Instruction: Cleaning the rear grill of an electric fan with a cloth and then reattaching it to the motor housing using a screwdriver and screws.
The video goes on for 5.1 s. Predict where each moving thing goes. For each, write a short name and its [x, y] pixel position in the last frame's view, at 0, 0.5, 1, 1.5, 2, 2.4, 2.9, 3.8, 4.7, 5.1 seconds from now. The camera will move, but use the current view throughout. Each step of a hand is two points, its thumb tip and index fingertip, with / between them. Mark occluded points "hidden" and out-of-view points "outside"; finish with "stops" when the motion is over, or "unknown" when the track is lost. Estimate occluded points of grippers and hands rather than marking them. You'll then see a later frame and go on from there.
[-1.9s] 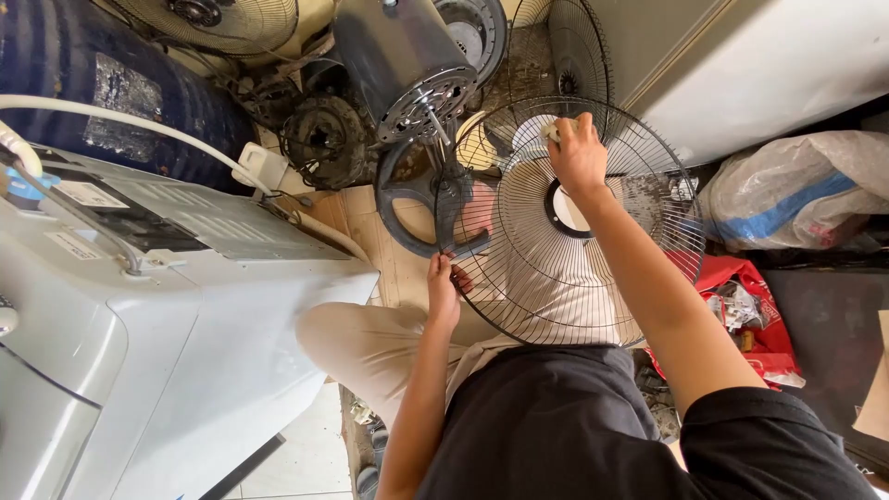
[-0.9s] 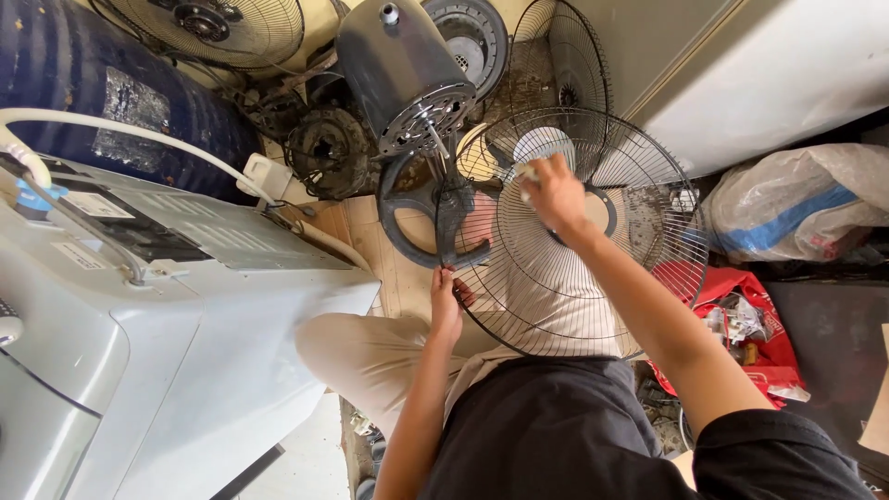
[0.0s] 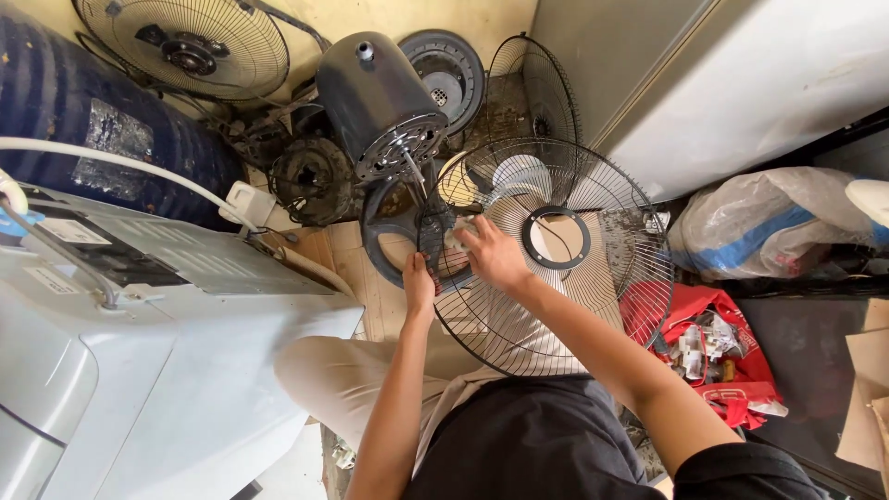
off-white cleaning cloth: [460, 236] [448, 257] [454, 203] [437, 270] [435, 241] [438, 244] [433, 262] [430, 278] [439, 232] [465, 193]
left hand: [416, 254]/[430, 259] [418, 278]/[433, 282] [417, 278]/[431, 281] [418, 277]/[433, 282] [420, 276]/[433, 279] [421, 275]/[435, 278] [424, 278]/[437, 281] [437, 285]/[446, 286] [435, 254]/[442, 252] [433, 304]/[440, 306]
right hand: [466, 241]/[459, 236] [454, 262]/[446, 257] [462, 212]/[453, 198] [445, 273]/[439, 269] [448, 244]/[438, 238] [448, 240]/[444, 236] [446, 266]/[434, 263] [432, 291]/[422, 286] [446, 260]/[438, 241] [476, 192]/[474, 186]

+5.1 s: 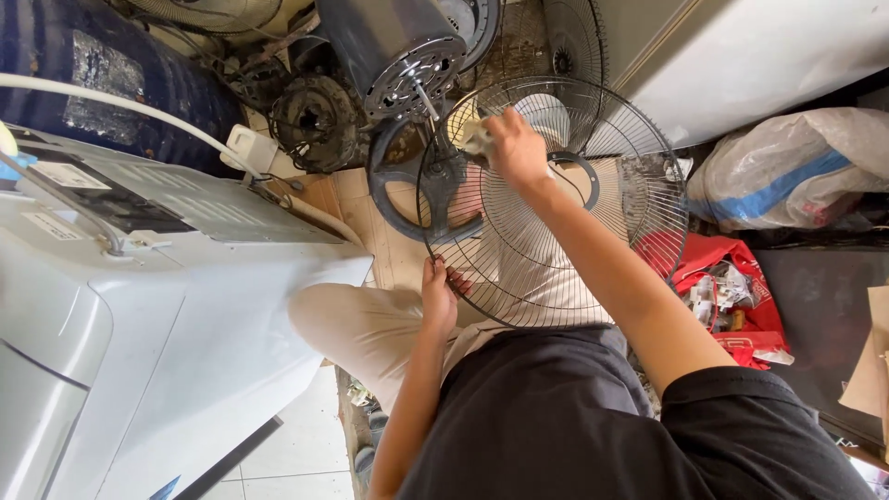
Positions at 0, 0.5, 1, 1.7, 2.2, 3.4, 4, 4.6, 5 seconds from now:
black wire rear fan grill: [564, 185] [556, 182] [561, 185] [574, 185] [574, 189] [539, 192] [543, 190] [539, 187] [536, 186]
off-white cleaning cloth: [475, 137] [478, 147] [450, 167] [453, 207] [472, 131] [492, 218] [509, 133] [543, 174] [542, 190]
left hand: [437, 259]/[444, 261] [409, 198]/[421, 199] [444, 274]/[459, 287] [437, 243]/[450, 251] [440, 254]/[452, 263] [430, 280]/[442, 287] [418, 246]/[433, 254] stops
right hand: [487, 137]/[485, 129] [485, 171]/[479, 152] [465, 170]/[463, 155] [468, 218]/[457, 200] [483, 139]/[477, 135] [502, 233]/[496, 214] [516, 145]/[518, 126] [549, 184]/[557, 164] [557, 214]/[555, 194]

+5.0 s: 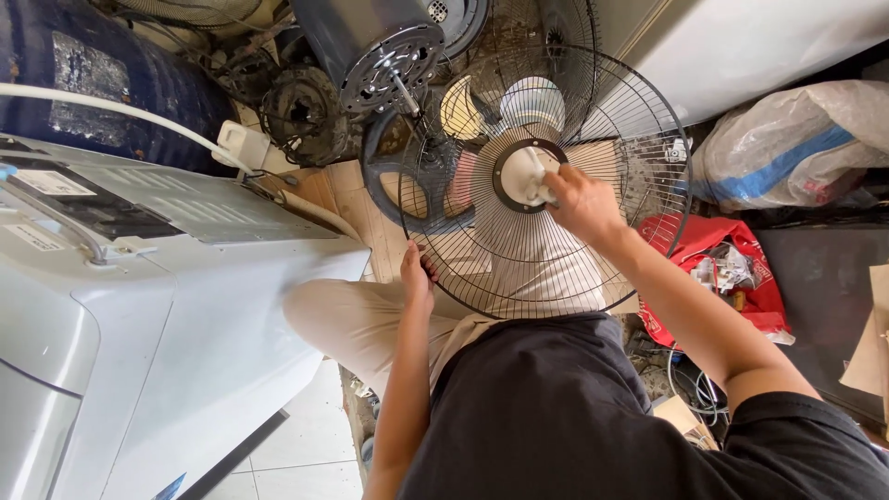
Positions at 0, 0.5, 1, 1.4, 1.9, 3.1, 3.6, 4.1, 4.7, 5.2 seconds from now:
black wire rear fan grill: [531, 176] [535, 176] [534, 181] [534, 182] [536, 181] [533, 182] [535, 181] [538, 180] [541, 173] [547, 167]
off-white cleaning cloth: [536, 181] [487, 149] [503, 217] [551, 164] [574, 158] [540, 63] [503, 54] [624, 54] [680, 203] [461, 251]
left hand: [407, 238]/[423, 249] [410, 238]/[425, 249] [407, 243]/[422, 253] [411, 241]/[424, 251] [410, 241]/[423, 251] [412, 253]/[428, 258] [417, 254]/[432, 261] [418, 253]/[435, 258] [414, 249]/[428, 252] [415, 243]/[426, 233]
right hand: [552, 204]/[550, 184] [487, 163]/[476, 154] [516, 243]/[510, 230] [555, 129]/[589, 119] [560, 179]/[562, 158] [550, 51]/[553, 47] [486, 77]/[479, 72] [630, 60]/[624, 47] [676, 214]/[682, 198] [460, 290]/[448, 289]

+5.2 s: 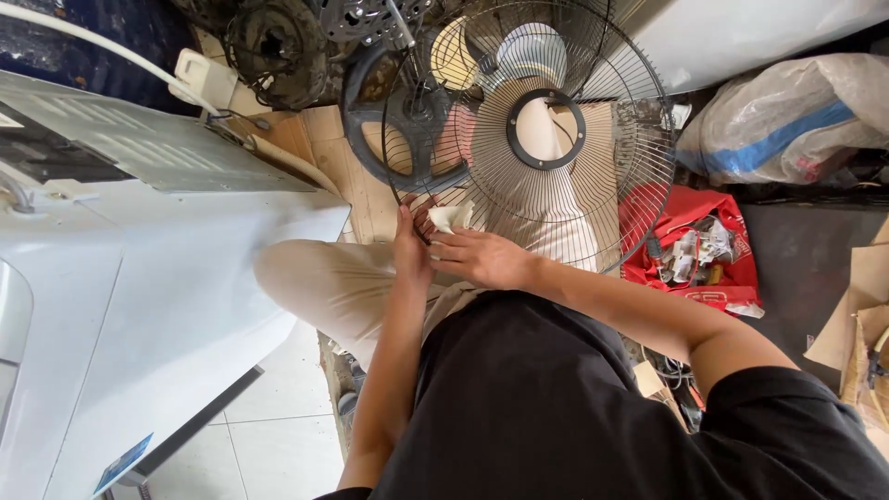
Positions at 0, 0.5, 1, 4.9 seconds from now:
off-white cleaning cloth: [450, 218] [371, 94] [408, 167] hidden
left hand: [400, 206]/[411, 195] [417, 216]/[429, 202] [432, 219]/[432, 203] [379, 75]/[374, 64]
right hand: [447, 260]/[434, 258] [380, 111]/[370, 102] [400, 205]/[387, 201] unknown

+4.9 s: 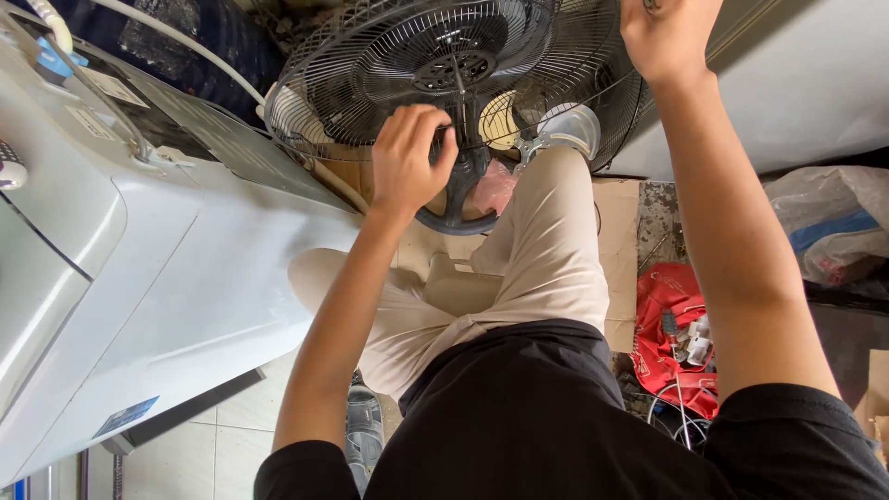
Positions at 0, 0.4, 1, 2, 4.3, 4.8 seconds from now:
black wire rear fan grill: hidden [456, 67] [453, 76] [459, 71] [462, 65] [473, 62]
off-white cleaning cloth: hidden [716, 8] [649, 97] [483, 132] hidden outside
left hand: [448, 129]/[447, 120] [448, 63]/[457, 83] [448, 72]/[452, 94] [449, 75]/[454, 109] [470, 60]/[476, 76] [469, 62]/[477, 77]

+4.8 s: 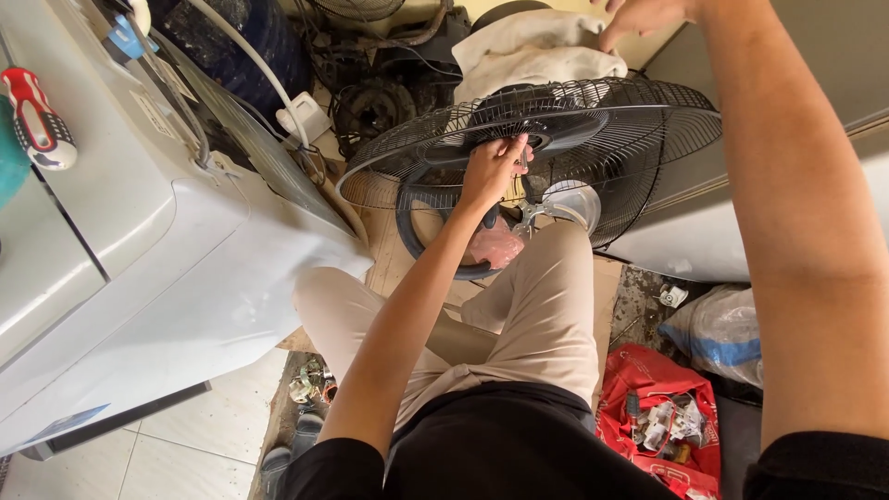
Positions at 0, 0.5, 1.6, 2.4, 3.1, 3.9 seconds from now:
black wire rear fan grill: [528, 133] [531, 136] [512, 135] [510, 131] [503, 112] [499, 115]
small pink plastic bag: [496, 244] [496, 244] [496, 244] [496, 244] [494, 254] [534, 203]
left hand: [527, 134]/[526, 146] [529, 136]/[521, 146] [512, 140]/[525, 156] [506, 130]/[515, 137] [499, 113]/[505, 125] [495, 116]/[504, 128]

